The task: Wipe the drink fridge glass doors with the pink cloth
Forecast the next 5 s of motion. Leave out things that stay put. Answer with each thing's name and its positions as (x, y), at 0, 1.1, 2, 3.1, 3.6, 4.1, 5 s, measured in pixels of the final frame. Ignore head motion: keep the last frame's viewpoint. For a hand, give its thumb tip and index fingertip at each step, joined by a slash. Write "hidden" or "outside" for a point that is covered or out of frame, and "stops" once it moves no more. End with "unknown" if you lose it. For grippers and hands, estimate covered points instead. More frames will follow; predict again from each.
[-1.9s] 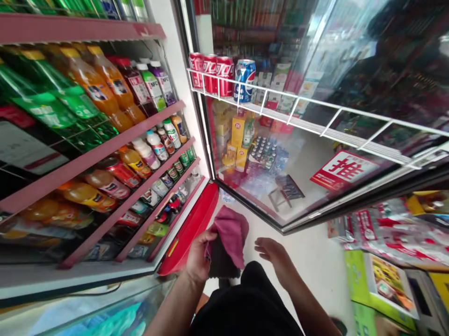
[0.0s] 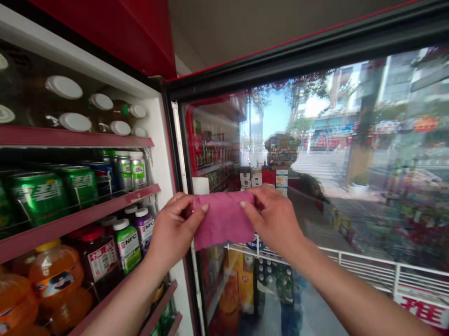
pink cloth: (224, 218) (211, 171) (195, 153) (200, 166) (206, 138) (220, 148) (251, 138)
left hand: (206, 206)/(204, 209) (222, 184)/(215, 162) (214, 159)/(200, 137) (214, 170)/(205, 150) (220, 141)/(208, 119) (236, 153)/(227, 128) (269, 141)/(253, 117)
right hand: (245, 200)/(244, 200) (225, 178)/(222, 174) (213, 164)/(213, 160) (220, 199)/(217, 188) (238, 186)/(234, 169) (260, 183)/(258, 166) (307, 199)/(305, 178)

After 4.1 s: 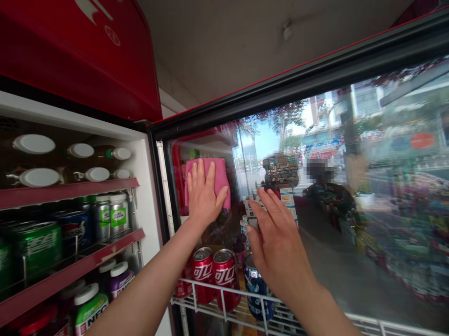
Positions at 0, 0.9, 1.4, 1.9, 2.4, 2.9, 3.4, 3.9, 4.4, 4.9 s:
pink cloth: (208, 183) (238, 170) (254, 182) (273, 194) (286, 170) (306, 161) (330, 195) (366, 166) (384, 137) (409, 164)
left hand: (226, 186)/(213, 162) (258, 171)/(237, 149) (274, 193)/(269, 160) (299, 207)/(293, 173) (313, 176)/(295, 145) (333, 165)/(309, 133) (360, 223)/(365, 183) (410, 186)/(402, 141) (429, 143)/(401, 102) outside
right hand: (253, 224)/(249, 202) (312, 241)/(305, 214) (330, 267)/(325, 233) (356, 298)/(344, 255) (383, 237)/(362, 206) (410, 240)/(397, 215) (446, 251)/(431, 220) outside outside outside

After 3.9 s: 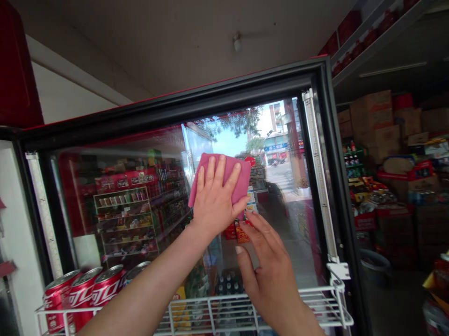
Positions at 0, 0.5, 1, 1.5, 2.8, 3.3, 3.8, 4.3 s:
pink cloth: (220, 184) (228, 162) (242, 182) (277, 183) (239, 214) (213, 216) (172, 214) (139, 217)
left hand: (247, 197)/(238, 165) (255, 167)/(234, 137) (266, 204)/(267, 170) (302, 209)/(309, 175) (259, 242)/(264, 211) (236, 238)/(233, 206) (196, 218)/(173, 195) (165, 216)/(141, 195)
right hand: (244, 248)/(239, 225) (260, 252)/(255, 228) (284, 245)/(278, 223) (316, 258)/(307, 236) (313, 282)/(303, 264) (274, 280)/(264, 263) (236, 285)/(229, 270) (201, 305)/(195, 288)

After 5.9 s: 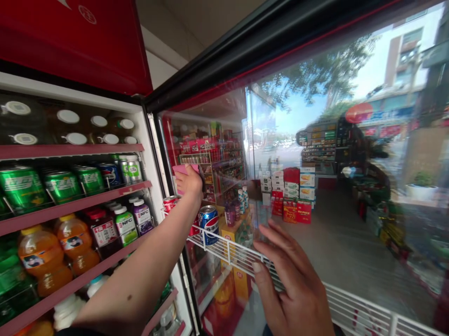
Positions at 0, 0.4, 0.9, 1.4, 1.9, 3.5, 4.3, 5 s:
pink cloth: (187, 177) (196, 176) (232, 181) (299, 181) (377, 205) (448, 142) (297, 98) (276, 123)
left hand: (198, 168)/(188, 166) (203, 167)/(192, 167) (239, 173)/(214, 165) (325, 193)/(299, 155) (402, 258)/outside outside (352, 87)/(311, 47) (313, 129)/(303, 84)
right hand: (261, 261)/(255, 245) (288, 272)/(279, 254) (324, 307)/(312, 286) (352, 328)/(336, 307) outside/(363, 315) unknown

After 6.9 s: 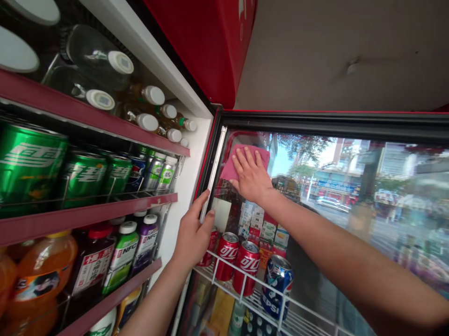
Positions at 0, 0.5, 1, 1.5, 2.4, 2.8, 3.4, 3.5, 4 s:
pink cloth: (244, 164) (241, 192) (244, 204) (234, 204) (308, 228) (357, 251) (317, 238) (314, 239) (404, 282)
left hand: (212, 209)/(208, 190) (208, 230)/(201, 212) (187, 273)/(183, 248) (207, 280)/(199, 254) (266, 296)/(252, 263) (305, 318)/(286, 277) (367, 320)/(323, 277) (376, 317)/(330, 275) outside/(389, 289)
right hand: (230, 178)/(232, 156) (230, 208)/(224, 186) (233, 220)/(225, 200) (225, 223)/(216, 204) (295, 249)/(282, 223) (337, 273)/(329, 244) (304, 254)/(298, 224) (304, 258)/(297, 226) (402, 318)/(373, 271)

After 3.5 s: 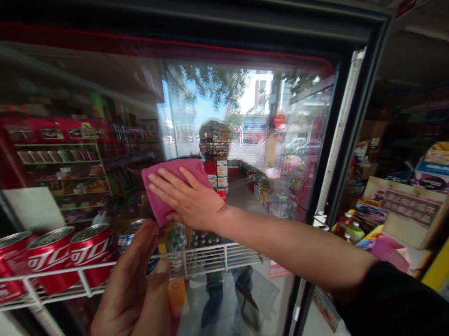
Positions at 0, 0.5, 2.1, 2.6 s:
pink cloth: (177, 189) (240, 192) (304, 128) (274, 113)
left hand: (168, 256)/(148, 232) (220, 237)/(199, 215) unknown
right hand: (169, 213)/(149, 186) (237, 217)/(220, 195) (282, 142)/(306, 101) (251, 138)/(256, 90)

